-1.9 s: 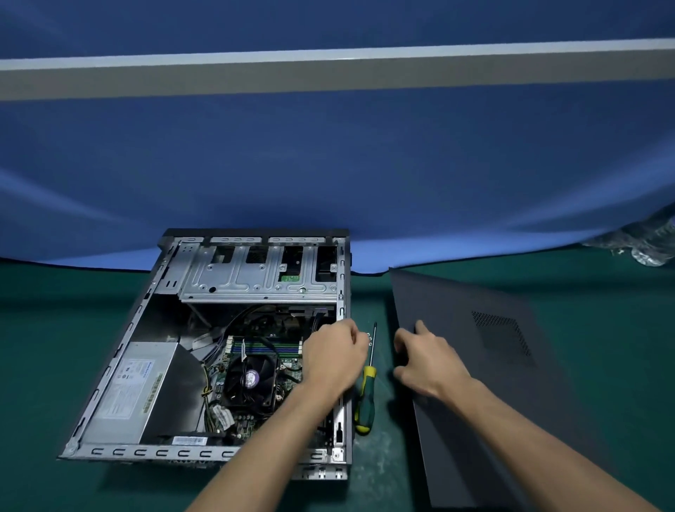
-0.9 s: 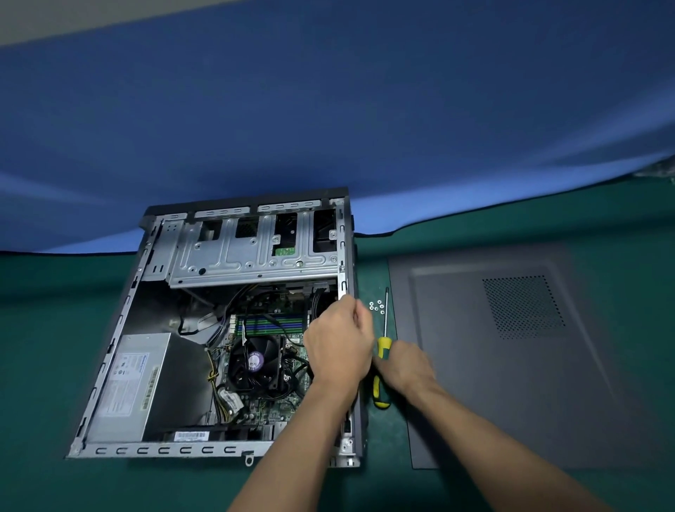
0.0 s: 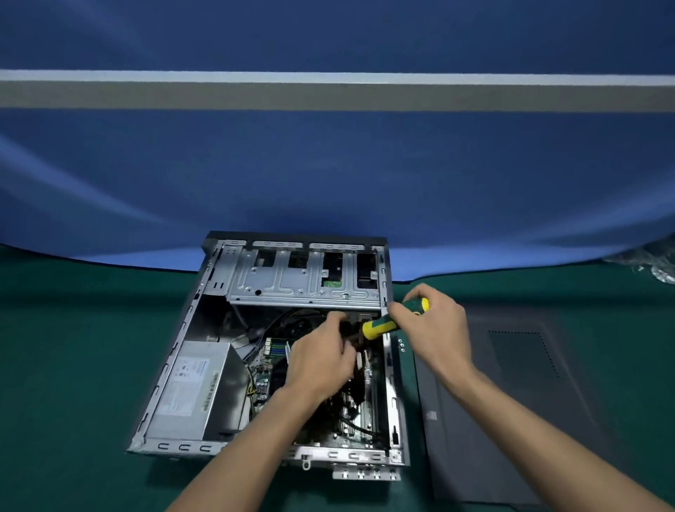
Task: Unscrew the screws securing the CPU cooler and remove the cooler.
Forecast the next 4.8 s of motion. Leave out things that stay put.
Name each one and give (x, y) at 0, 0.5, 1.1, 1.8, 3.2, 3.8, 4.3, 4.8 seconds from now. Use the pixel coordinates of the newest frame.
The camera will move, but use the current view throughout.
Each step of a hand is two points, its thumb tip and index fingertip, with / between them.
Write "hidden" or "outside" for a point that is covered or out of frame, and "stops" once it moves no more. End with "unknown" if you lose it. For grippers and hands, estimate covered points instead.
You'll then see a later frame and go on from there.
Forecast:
green and yellow screwdriver: (372, 329) (344, 335) (333, 338) (336, 340) (315, 337) (322, 333) (317, 332) (320, 336)
left hand: (351, 336)/(347, 312) (312, 347)/(308, 354) (312, 344)/(309, 363) stops
right hand: (390, 304)/(403, 311) (354, 309)/(361, 309) (344, 313)/(350, 315) (348, 314)/(354, 317) (313, 310)/(323, 304) (325, 313)/(332, 303) (317, 289)/(342, 302) (310, 301)/(337, 304)

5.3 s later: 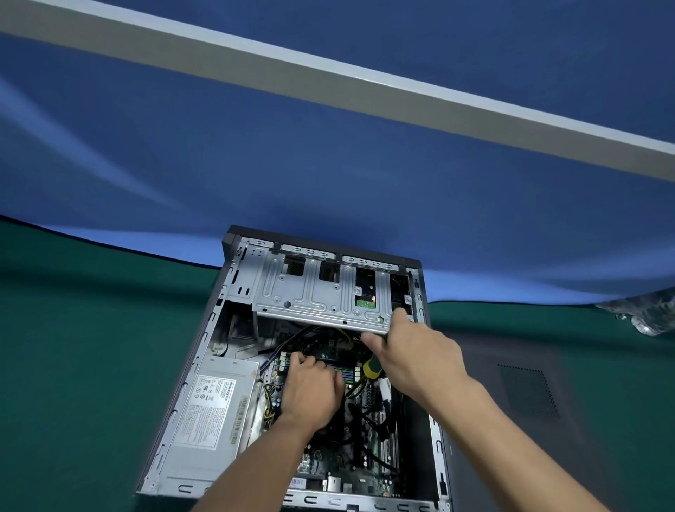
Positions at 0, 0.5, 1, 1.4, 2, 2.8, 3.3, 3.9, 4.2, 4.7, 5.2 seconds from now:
green and yellow screwdriver: (371, 368) (375, 369) (372, 367) (374, 369) (375, 367) (376, 371) (377, 370) (400, 393) (397, 393) (386, 409) (379, 412)
right hand: (369, 324)/(389, 330) (371, 323)/(392, 331) (372, 341)/(377, 333) (371, 332)/(383, 323) (378, 332)/(375, 325) (389, 339)/(386, 324) (375, 324)/(399, 327) (411, 360)/(427, 376) (412, 364)/(426, 378) (396, 373)/(409, 386) (386, 376)/(396, 386)

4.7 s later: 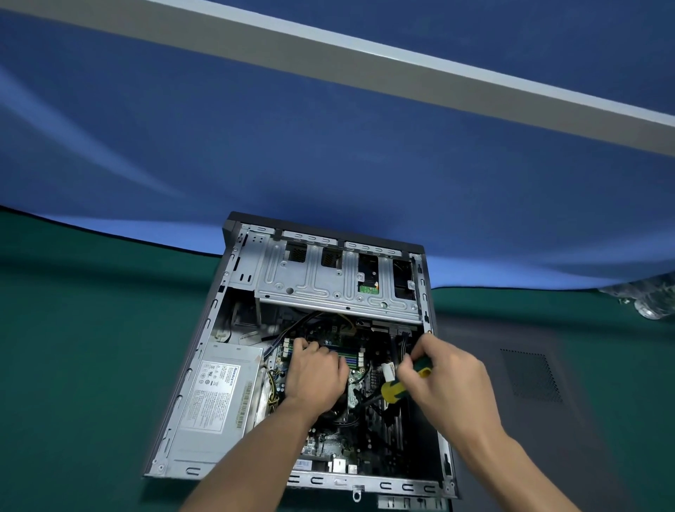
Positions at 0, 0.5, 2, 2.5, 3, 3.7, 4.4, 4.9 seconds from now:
green and yellow screwdriver: (390, 392) (384, 395) (376, 389) (373, 387) (378, 392) (375, 395) (371, 392) (369, 393)
right hand: (400, 356)/(414, 369) (390, 360)/(400, 369) (370, 339)/(395, 345) (364, 332)/(394, 339) (368, 346)/(396, 346) (374, 365)/(389, 358) (356, 353)/(394, 348) (356, 358)/(378, 349)

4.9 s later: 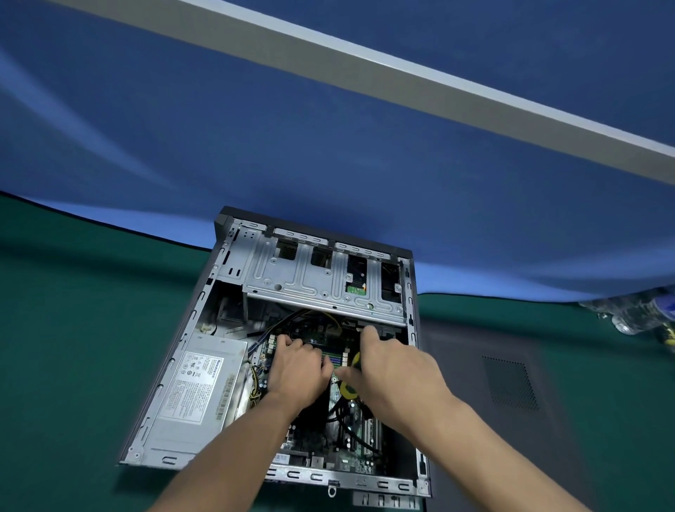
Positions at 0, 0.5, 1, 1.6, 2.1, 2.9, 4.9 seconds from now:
green and yellow screwdriver: (349, 390) (351, 391) (353, 391) (348, 391) (356, 389) (382, 329) (283, 332)
left hand: (324, 353)/(312, 368) (326, 352)/(314, 368) (326, 351)/(313, 367) (327, 350)/(314, 369) (326, 352)/(318, 366) (327, 347)/(325, 354) (326, 361)/(325, 353)
right hand: (339, 355)/(361, 347) (344, 362)/(365, 353) (358, 368)/(355, 354) (351, 372)/(343, 357) (355, 359)/(357, 347) (400, 315)/(408, 312) (277, 291)/(294, 298)

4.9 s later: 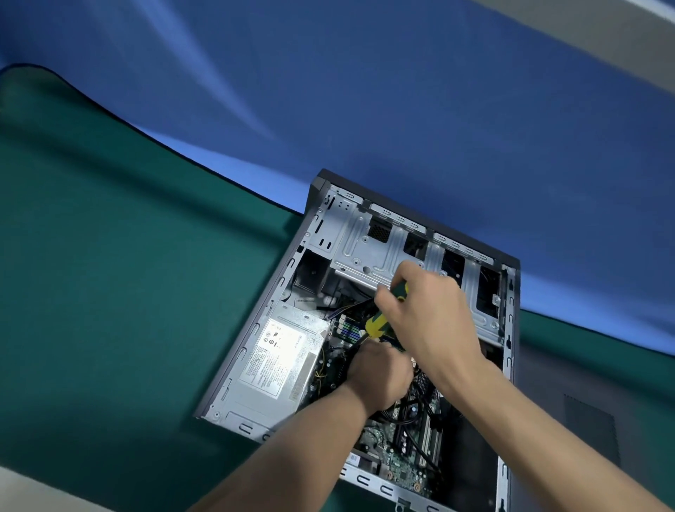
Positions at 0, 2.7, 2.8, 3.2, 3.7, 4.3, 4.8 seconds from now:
right hand: (380, 281)/(395, 292) (357, 292)/(394, 293) (371, 306)/(379, 294) (374, 289)/(396, 285) (366, 301)/(379, 297) (362, 304)/(377, 293) (371, 297)/(377, 289)

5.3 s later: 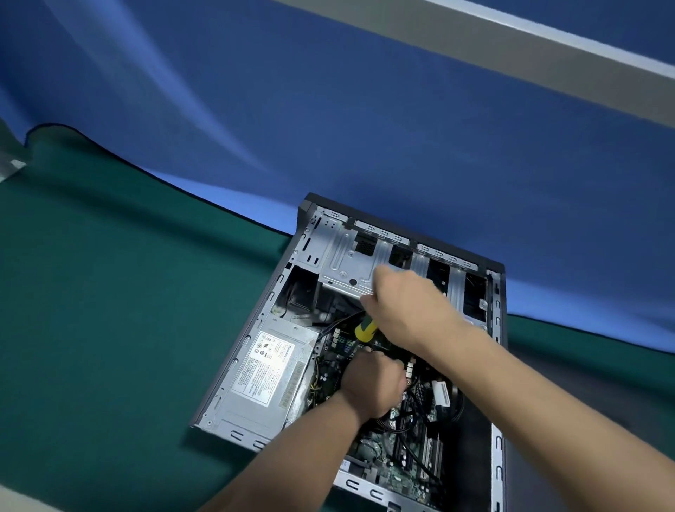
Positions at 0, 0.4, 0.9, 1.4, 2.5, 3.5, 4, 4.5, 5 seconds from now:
green and yellow screwdriver: (365, 331) (353, 338) (373, 328) (465, 336) (369, 374) (367, 380) (352, 385) stops
left hand: (404, 373)/(388, 379) (394, 401)/(378, 399) (409, 365)/(391, 370) (375, 368)/(377, 360) (369, 370)/(371, 375) (365, 365)/(361, 359) (353, 358)/(349, 355) stops
right hand: (361, 293)/(377, 291) (352, 315)/(348, 304) (374, 296)/(377, 286) (499, 288)/(509, 298) (378, 341)/(388, 345) (376, 352)/(389, 357) (340, 356)/(371, 356) (351, 352)/(377, 351) (355, 349)/(381, 351)

